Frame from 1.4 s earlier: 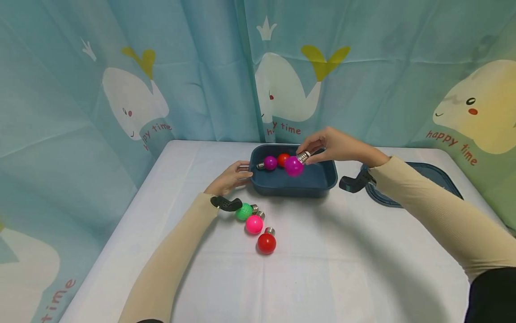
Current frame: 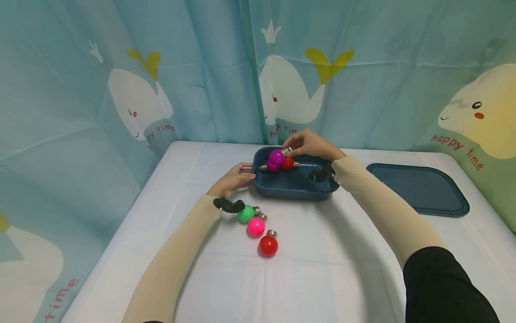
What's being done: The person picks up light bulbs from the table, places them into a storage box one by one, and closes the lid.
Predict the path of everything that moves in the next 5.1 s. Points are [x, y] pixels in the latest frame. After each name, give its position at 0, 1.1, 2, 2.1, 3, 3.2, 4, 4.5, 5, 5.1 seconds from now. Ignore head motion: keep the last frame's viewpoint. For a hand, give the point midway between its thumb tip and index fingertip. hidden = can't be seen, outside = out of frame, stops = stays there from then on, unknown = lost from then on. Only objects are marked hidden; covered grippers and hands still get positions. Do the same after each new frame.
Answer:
purple light bulb: [277, 157] [276, 167] [268, 176] [267, 176] [266, 180] [266, 181] [268, 181] [268, 181] [264, 177] [264, 177]
right hand: [284, 152] [282, 162] [272, 169] [271, 170] [270, 175] [271, 177] [273, 178] [273, 174] [275, 165] [276, 164]

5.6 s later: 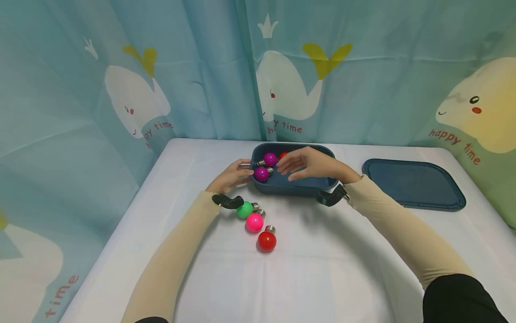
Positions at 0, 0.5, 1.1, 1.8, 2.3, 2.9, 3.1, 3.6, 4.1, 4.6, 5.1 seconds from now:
red light bulb: [267, 240] [267, 240] [267, 240] [270, 240] [273, 240] [276, 237] [277, 236] [279, 234] [278, 232] [280, 231] [284, 229]
right hand: [282, 175] [279, 211] [273, 229] [270, 236] [272, 235] [279, 233] [280, 232] [283, 230] [283, 229] [284, 229] [289, 227]

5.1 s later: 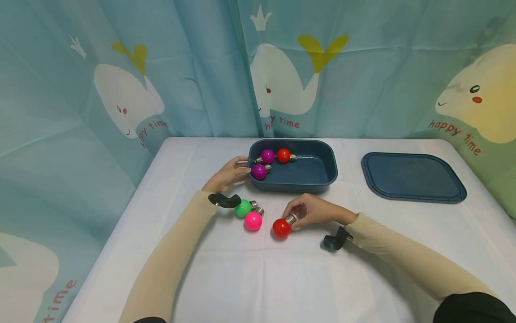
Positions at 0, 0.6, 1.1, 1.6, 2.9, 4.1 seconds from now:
red light bulb: [282, 227] [290, 217] [301, 202] [301, 181] [278, 164] [274, 174]
right hand: [287, 225] [295, 216] [306, 200] [307, 179] [280, 160] [277, 171]

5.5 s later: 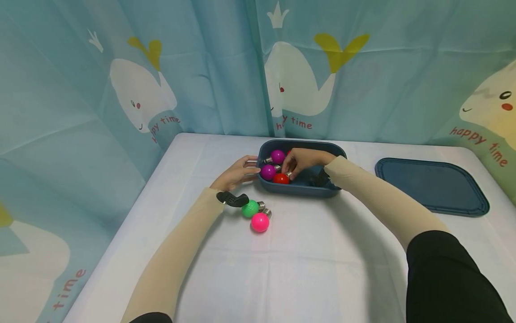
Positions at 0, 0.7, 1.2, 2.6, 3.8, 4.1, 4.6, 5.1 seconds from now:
right hand: [287, 178] [289, 175] [292, 168] [301, 181] [271, 214] [268, 215] [268, 220] [270, 222]

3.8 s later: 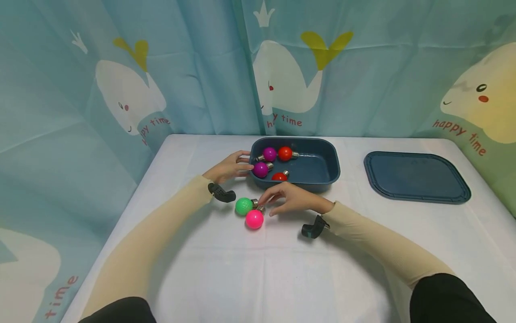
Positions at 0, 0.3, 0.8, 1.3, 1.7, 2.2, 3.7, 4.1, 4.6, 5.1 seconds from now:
pink light bulb: [255, 219] [255, 219] [258, 221] [258, 224] [258, 223] [259, 222] [273, 214] [280, 208] [292, 188] [302, 164]
right hand: [264, 210] [261, 212] [261, 217] [263, 219] [263, 220] [265, 218] [278, 209] [284, 203] [299, 184] [309, 160]

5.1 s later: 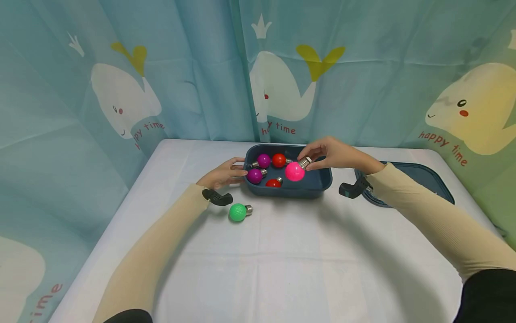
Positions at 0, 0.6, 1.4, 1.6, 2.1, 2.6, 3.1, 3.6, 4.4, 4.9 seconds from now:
pink light bulb: [296, 170] [290, 157] [281, 162] [281, 164] [279, 168] stops
right hand: [302, 166] [296, 153] [286, 158] [286, 159] [285, 164] [286, 167] [287, 169] [286, 172] [288, 173] [289, 169]

